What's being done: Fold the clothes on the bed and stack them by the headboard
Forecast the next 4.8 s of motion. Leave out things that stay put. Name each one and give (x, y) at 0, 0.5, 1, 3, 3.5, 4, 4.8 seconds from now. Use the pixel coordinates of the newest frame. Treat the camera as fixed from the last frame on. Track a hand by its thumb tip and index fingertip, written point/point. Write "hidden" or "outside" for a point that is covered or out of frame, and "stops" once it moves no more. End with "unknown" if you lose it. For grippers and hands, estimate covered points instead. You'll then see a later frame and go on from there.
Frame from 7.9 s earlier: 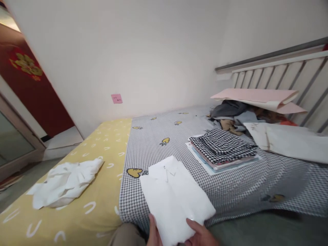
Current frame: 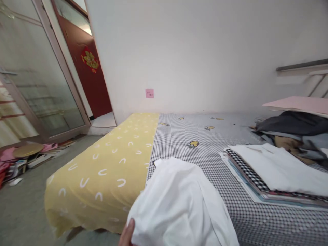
white long-sleeved shirt: (180, 205) (176, 236) outside outside (159, 224) (185, 167) (179, 156)

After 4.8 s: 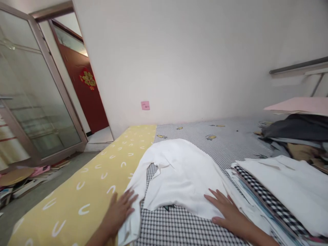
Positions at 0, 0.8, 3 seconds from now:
white long-sleeved shirt: (179, 176) (177, 174) (173, 188)
left hand: (131, 205)/(137, 195) (152, 201)/(155, 204) (144, 173)/(144, 167)
right hand: (211, 219)/(206, 196) (213, 197)/(207, 201) (182, 212)/(178, 198)

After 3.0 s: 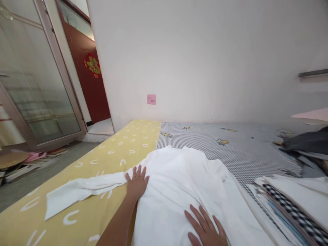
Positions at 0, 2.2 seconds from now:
white long-sleeved shirt: (179, 198) (196, 212)
left hand: (146, 176)/(145, 168) outside/(170, 233)
right hand: (190, 232)/(185, 212) outside/(165, 233)

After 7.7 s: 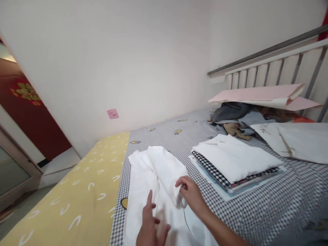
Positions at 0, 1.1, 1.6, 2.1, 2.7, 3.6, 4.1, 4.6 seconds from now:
white long-sleeved shirt: (159, 195) (164, 178) (152, 184) (150, 199) (145, 195) (148, 184) (153, 182) (155, 180)

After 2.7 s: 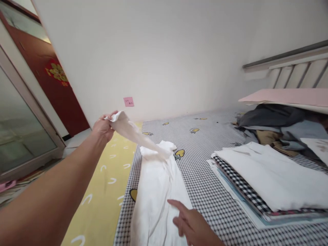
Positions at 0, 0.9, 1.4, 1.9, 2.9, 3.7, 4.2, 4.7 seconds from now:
white long-sleeved shirt: (158, 191) (160, 178) (163, 176) (165, 175) (162, 206) (162, 205) (158, 202) (162, 212)
left hand: (117, 121)/(111, 117) (159, 150)/(160, 146) (173, 146)/(169, 146) (168, 140)/(169, 136) outside (130, 234)/(119, 222) (123, 181)/(114, 190) (148, 171)/(142, 173)
right hand: (174, 214)/(167, 202) (200, 175)/(195, 176) unknown

